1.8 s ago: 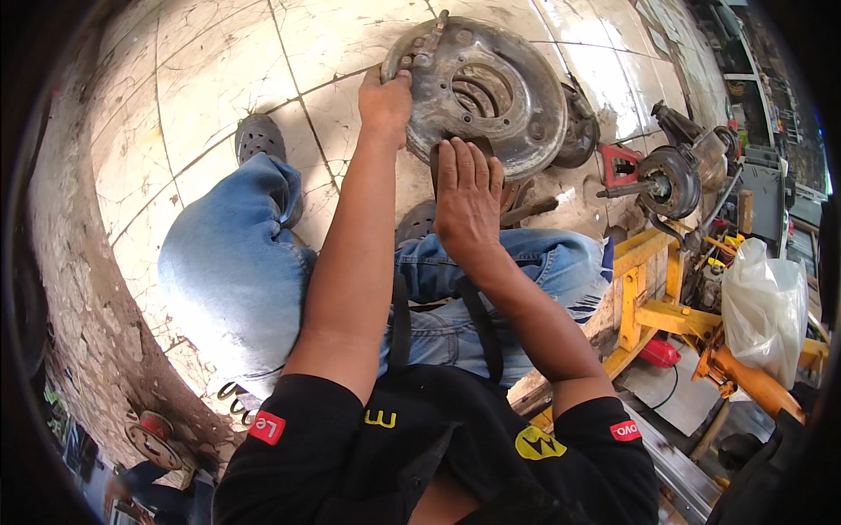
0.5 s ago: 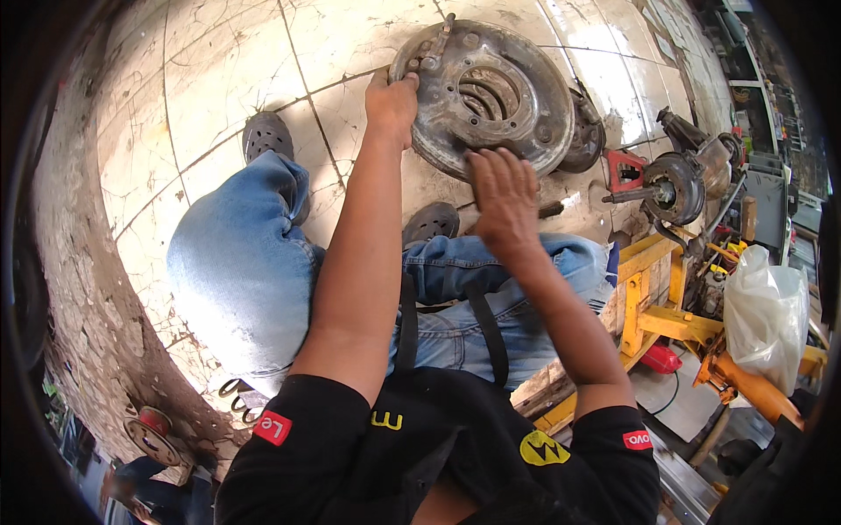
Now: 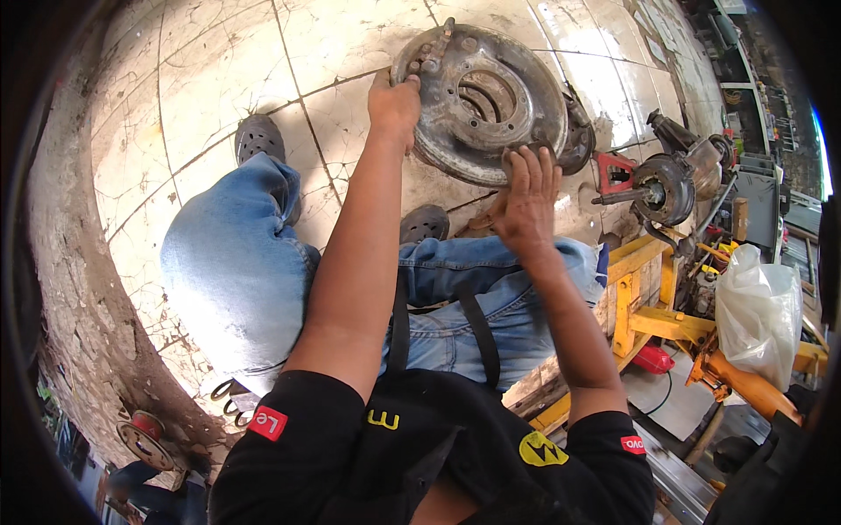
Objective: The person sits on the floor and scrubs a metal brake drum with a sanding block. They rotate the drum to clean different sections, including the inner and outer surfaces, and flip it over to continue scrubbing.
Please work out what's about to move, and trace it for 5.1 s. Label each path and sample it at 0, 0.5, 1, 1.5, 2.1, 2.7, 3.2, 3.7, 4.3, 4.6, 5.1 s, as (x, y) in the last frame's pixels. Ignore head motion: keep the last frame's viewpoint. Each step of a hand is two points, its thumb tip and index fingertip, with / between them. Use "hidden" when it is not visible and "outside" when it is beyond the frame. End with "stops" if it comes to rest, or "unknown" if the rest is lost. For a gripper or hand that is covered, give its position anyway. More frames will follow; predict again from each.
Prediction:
brown sanding pad: (528, 163) (499, 168) (500, 164) (537, 155) (504, 160) (513, 162) (541, 157) (513, 158) (548, 151) (542, 152) (558, 140)
left hand: (414, 77)/(407, 70) (412, 78)/(401, 72) (410, 77)/(403, 71) (410, 79)/(403, 74) (411, 77)/(404, 70) (414, 78)/(406, 71) (415, 78)/(407, 72) (414, 79)/(404, 72) (416, 77)/(406, 71) (416, 75)/(408, 71) (425, 94)/(405, 87)
right hand: (505, 198)/(507, 153) (494, 206)/(492, 154) (505, 210)/(494, 158) (522, 200)/(518, 149) (504, 209)/(497, 159) (497, 211)/(495, 162) (518, 207)/(519, 156) (503, 208)/(504, 158) (528, 199)/(537, 150) (517, 199)/(533, 151) (540, 185)/(552, 136)

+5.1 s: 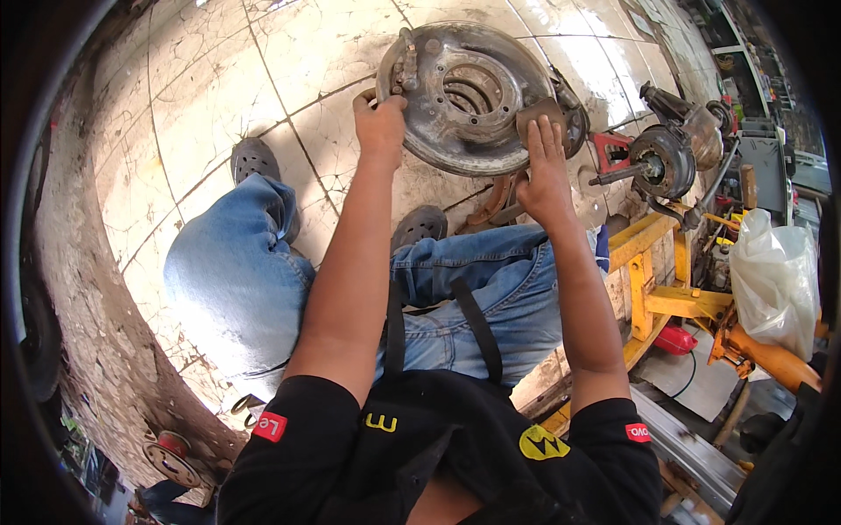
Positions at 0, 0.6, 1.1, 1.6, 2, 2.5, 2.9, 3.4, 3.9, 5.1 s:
round metal brake drum plate: (469, 97) (465, 97) (465, 99) (453, 96) (386, 95) (388, 95) (390, 96) (392, 97) (398, 91) (402, 95)
brown sanding pad: (540, 123) (538, 120) (537, 120) (526, 121) (468, 106) (473, 93) (473, 95) (479, 92) (485, 95) (455, 126)
left hand: (400, 98)/(381, 93) (394, 99)/(401, 91) (371, 93)/(418, 82) (364, 88)/(408, 84) (296, 112)/(336, 94) (292, 111)/(333, 100) (292, 99)/(323, 91) (298, 101)/(331, 93) (302, 88)/(331, 81) (324, 93)/(333, 88)
right hand: (529, 172)/(532, 121) (529, 173)/(531, 119) (527, 175)/(530, 121) (516, 173)/(519, 121) (467, 154)/(457, 109) (479, 143)/(459, 100) (485, 147)/(461, 102) (495, 141)/(463, 98) (494, 134)/(469, 101) (484, 152)/(455, 116)

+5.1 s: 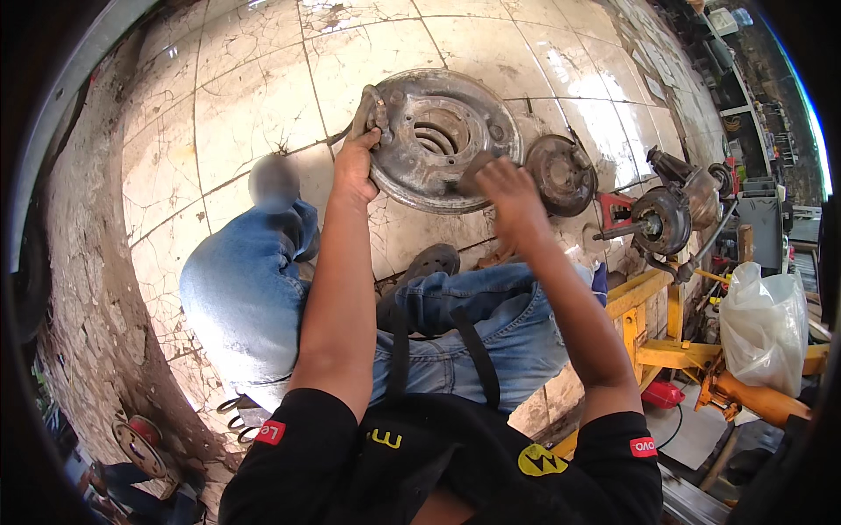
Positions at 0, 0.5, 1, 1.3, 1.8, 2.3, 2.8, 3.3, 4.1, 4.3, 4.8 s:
brown sanding pad: (484, 173) (470, 186) (478, 177) (494, 174) (506, 169) (453, 158) (477, 136) (488, 135) (462, 143) (428, 159) (427, 156)
right hand: (505, 200)/(485, 164) (492, 222)/(472, 179) (476, 231)/(468, 181) (487, 229)/(476, 180) (513, 217)/(500, 174) (440, 196)/(460, 159) (438, 180)/(472, 142) (444, 189)/(469, 149) (445, 188)/(463, 152) (430, 211)/(444, 168) (432, 205)/(444, 163)

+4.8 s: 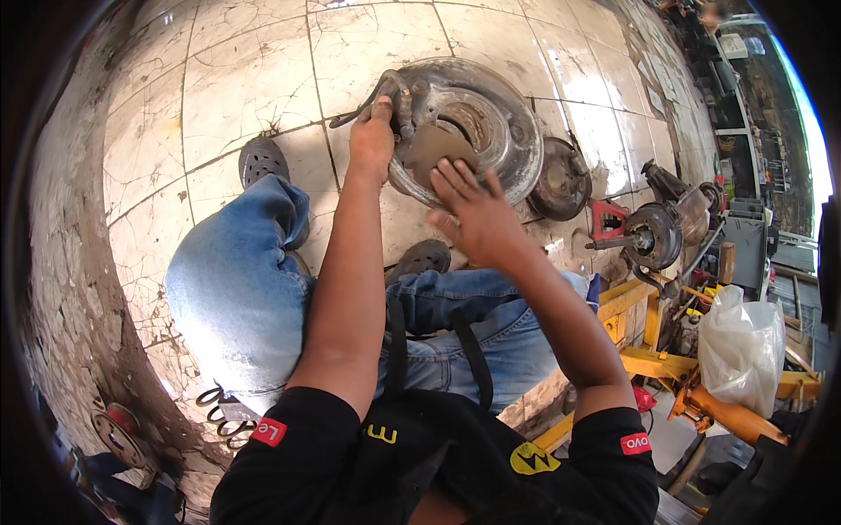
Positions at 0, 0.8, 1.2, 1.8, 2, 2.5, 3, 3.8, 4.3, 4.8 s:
brown sanding pad: (439, 152) (447, 134) (451, 125) (455, 127) (478, 162) (496, 149) (466, 160) (459, 159) (466, 158) (497, 144)

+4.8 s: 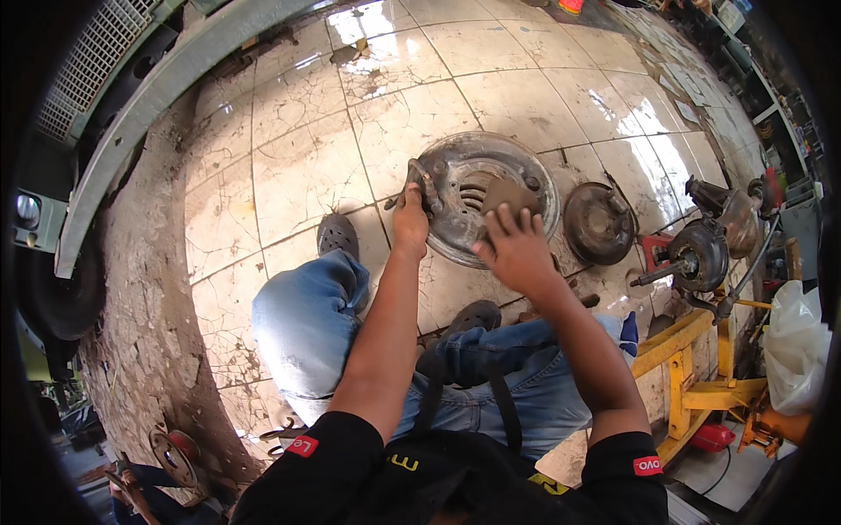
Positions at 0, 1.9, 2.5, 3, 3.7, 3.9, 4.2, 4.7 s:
brown sanding pad: (510, 202) (491, 218) (523, 200) (480, 233) (526, 203) (494, 220) (490, 220) (497, 238)
left hand: (409, 186)/(419, 189) (413, 194)/(430, 192) (425, 175)/(443, 185) stops
right hand: (481, 241)/(496, 210) (486, 228)/(504, 199) (512, 216)/(530, 192) (480, 253)/(495, 225) (502, 241)/(513, 211) (488, 255)/(500, 223) (483, 258)/(501, 224) (469, 266)/(490, 226)

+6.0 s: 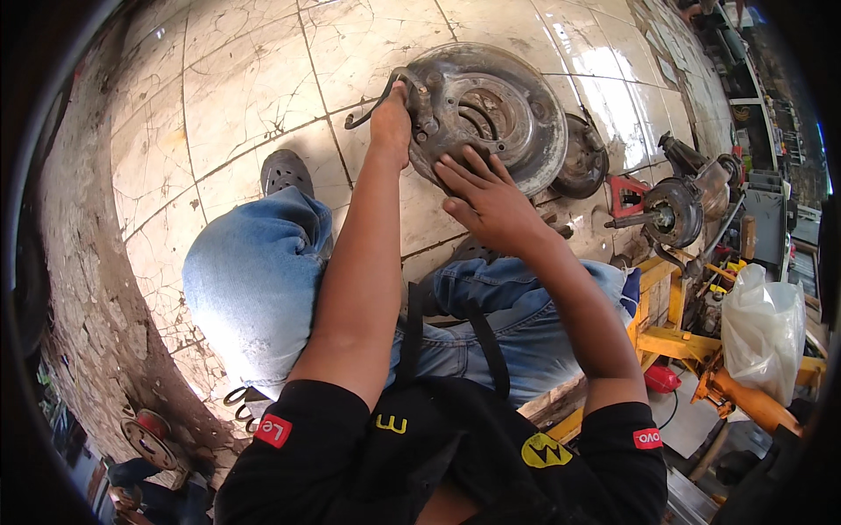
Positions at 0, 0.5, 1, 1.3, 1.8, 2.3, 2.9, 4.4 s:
brown sanding pad: (464, 168) (478, 177) (487, 185) (454, 171) (470, 184) (516, 163) (510, 164) (536, 160)
right hand: (445, 205)/(443, 166) (458, 209)/(453, 171) (475, 217)/(466, 181) (434, 213)/(434, 168) (459, 240)/(446, 198) (497, 193)/(511, 157) (506, 200)/(509, 162) (503, 206)/(512, 170)

